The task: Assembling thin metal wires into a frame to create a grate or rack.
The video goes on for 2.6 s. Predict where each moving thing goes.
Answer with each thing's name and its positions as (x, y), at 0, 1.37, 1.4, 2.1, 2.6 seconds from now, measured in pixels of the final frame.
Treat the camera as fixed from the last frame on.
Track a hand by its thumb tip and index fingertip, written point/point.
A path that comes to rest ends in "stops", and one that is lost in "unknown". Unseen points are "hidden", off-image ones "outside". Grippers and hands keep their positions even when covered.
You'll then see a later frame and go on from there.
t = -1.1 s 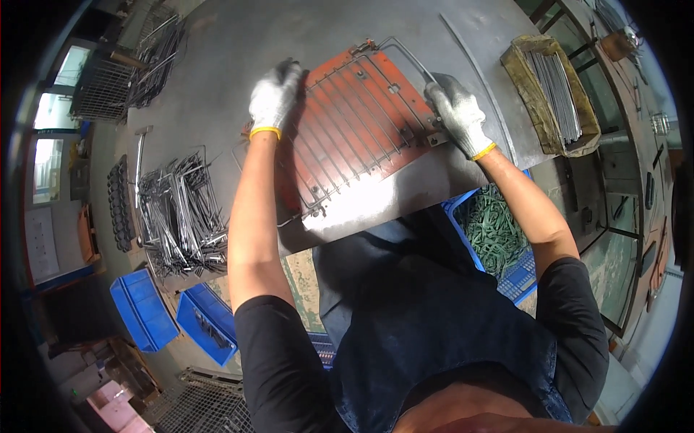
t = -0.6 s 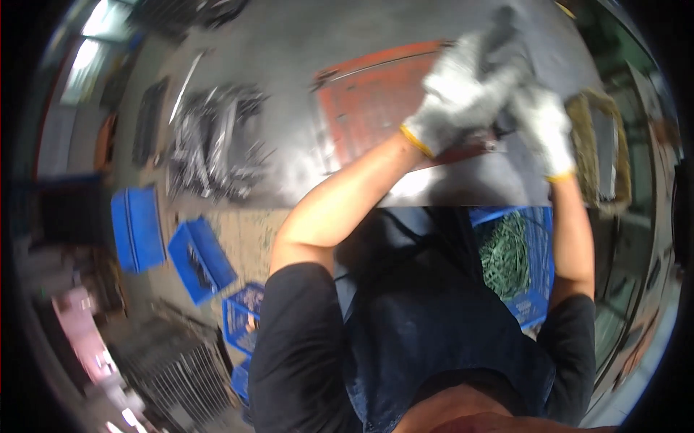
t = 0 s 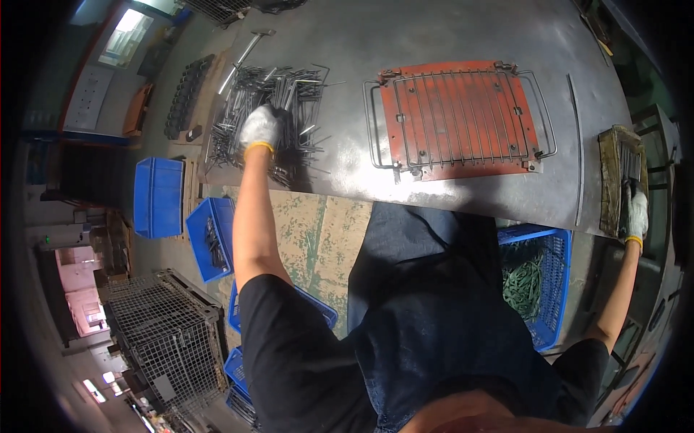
left hand: (284, 112)/(273, 112) (483, 120)/(473, 95) (480, 120)/(470, 96) (357, 69)/(351, 63) (283, 113)/(271, 115)
right hand: (626, 182)/(629, 178) (484, 155)/(479, 153) (483, 153)/(480, 151) (531, 152)/(533, 139) (543, 152)/(545, 142)

